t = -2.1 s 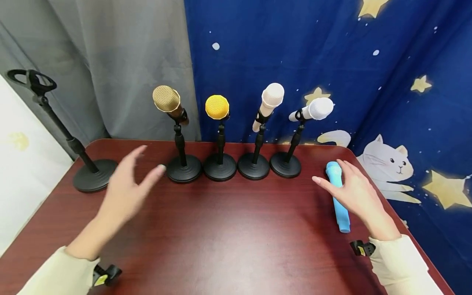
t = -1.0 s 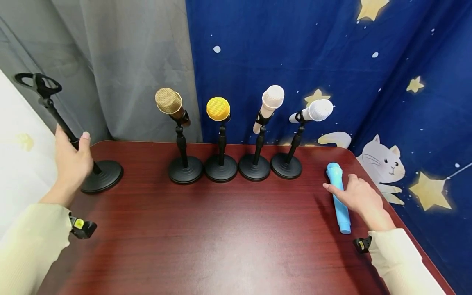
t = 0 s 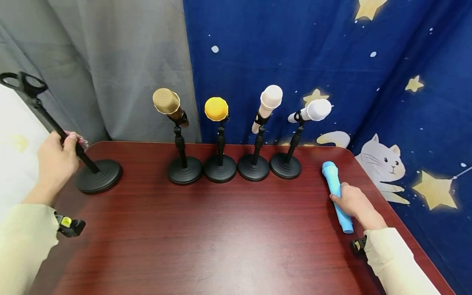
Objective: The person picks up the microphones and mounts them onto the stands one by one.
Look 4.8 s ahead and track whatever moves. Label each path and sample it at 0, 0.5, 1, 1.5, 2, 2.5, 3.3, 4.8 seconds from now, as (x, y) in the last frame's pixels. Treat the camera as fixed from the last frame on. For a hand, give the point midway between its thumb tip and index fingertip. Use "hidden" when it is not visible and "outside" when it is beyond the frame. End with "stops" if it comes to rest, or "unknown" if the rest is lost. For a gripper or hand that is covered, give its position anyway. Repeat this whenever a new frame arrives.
black microphone stand: (75, 147) (85, 149) (101, 158) (150, 175) (209, 188) (246, 196) (256, 196) (257, 194)
light blue microphone: (337, 197) (339, 194) (344, 192) (338, 189) (321, 178) (303, 164) (302, 139) (277, 119)
left hand: (70, 135) (83, 137) (101, 144) (156, 163) (217, 182) (254, 193) (264, 195) (263, 195)
right hand: (335, 195) (335, 190) (339, 189) (330, 189) (310, 184) (291, 172) (286, 147) (254, 127)

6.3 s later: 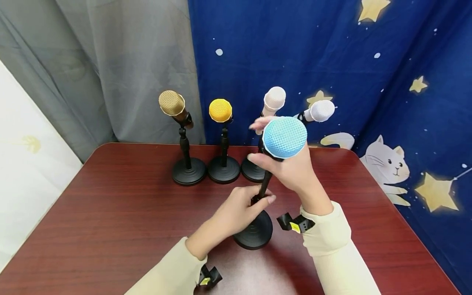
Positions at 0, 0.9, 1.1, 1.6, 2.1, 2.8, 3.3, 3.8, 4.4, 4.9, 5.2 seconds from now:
light blue microphone: (282, 141) (286, 142) (286, 142) (284, 142) (283, 141) (274, 163) (269, 178) stops
left hand: (270, 201) (259, 204) (258, 206) (257, 207) (257, 207) (261, 204) stops
right hand: (250, 141) (246, 230) (245, 230) (245, 228) (245, 229) (245, 229) (244, 231) stops

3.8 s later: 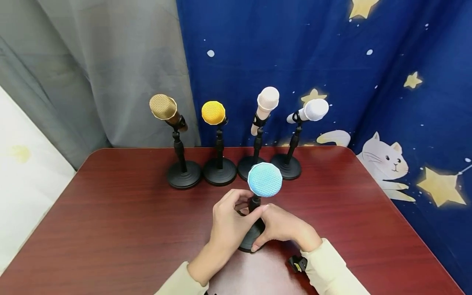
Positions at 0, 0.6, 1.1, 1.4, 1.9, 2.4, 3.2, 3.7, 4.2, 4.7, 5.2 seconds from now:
black microphone stand: (254, 203) (254, 203) (254, 203) (254, 203) (254, 204) (255, 204) (251, 205) (224, 210) (175, 209) (141, 200) (127, 176)
light blue microphone: (264, 180) (264, 180) (264, 180) (264, 180) (264, 180) (264, 180) (261, 180) (223, 185) (160, 182) (115, 168) (103, 141)
left hand: (255, 203) (256, 203) (256, 203) (256, 204) (254, 207) (254, 209) (239, 238) (216, 242) (175, 244) (144, 235) (130, 212)
right hand: (243, 237) (242, 234) (242, 235) (243, 237) (243, 233) (243, 234) (243, 236) (222, 240) (182, 240) (148, 231) (135, 209)

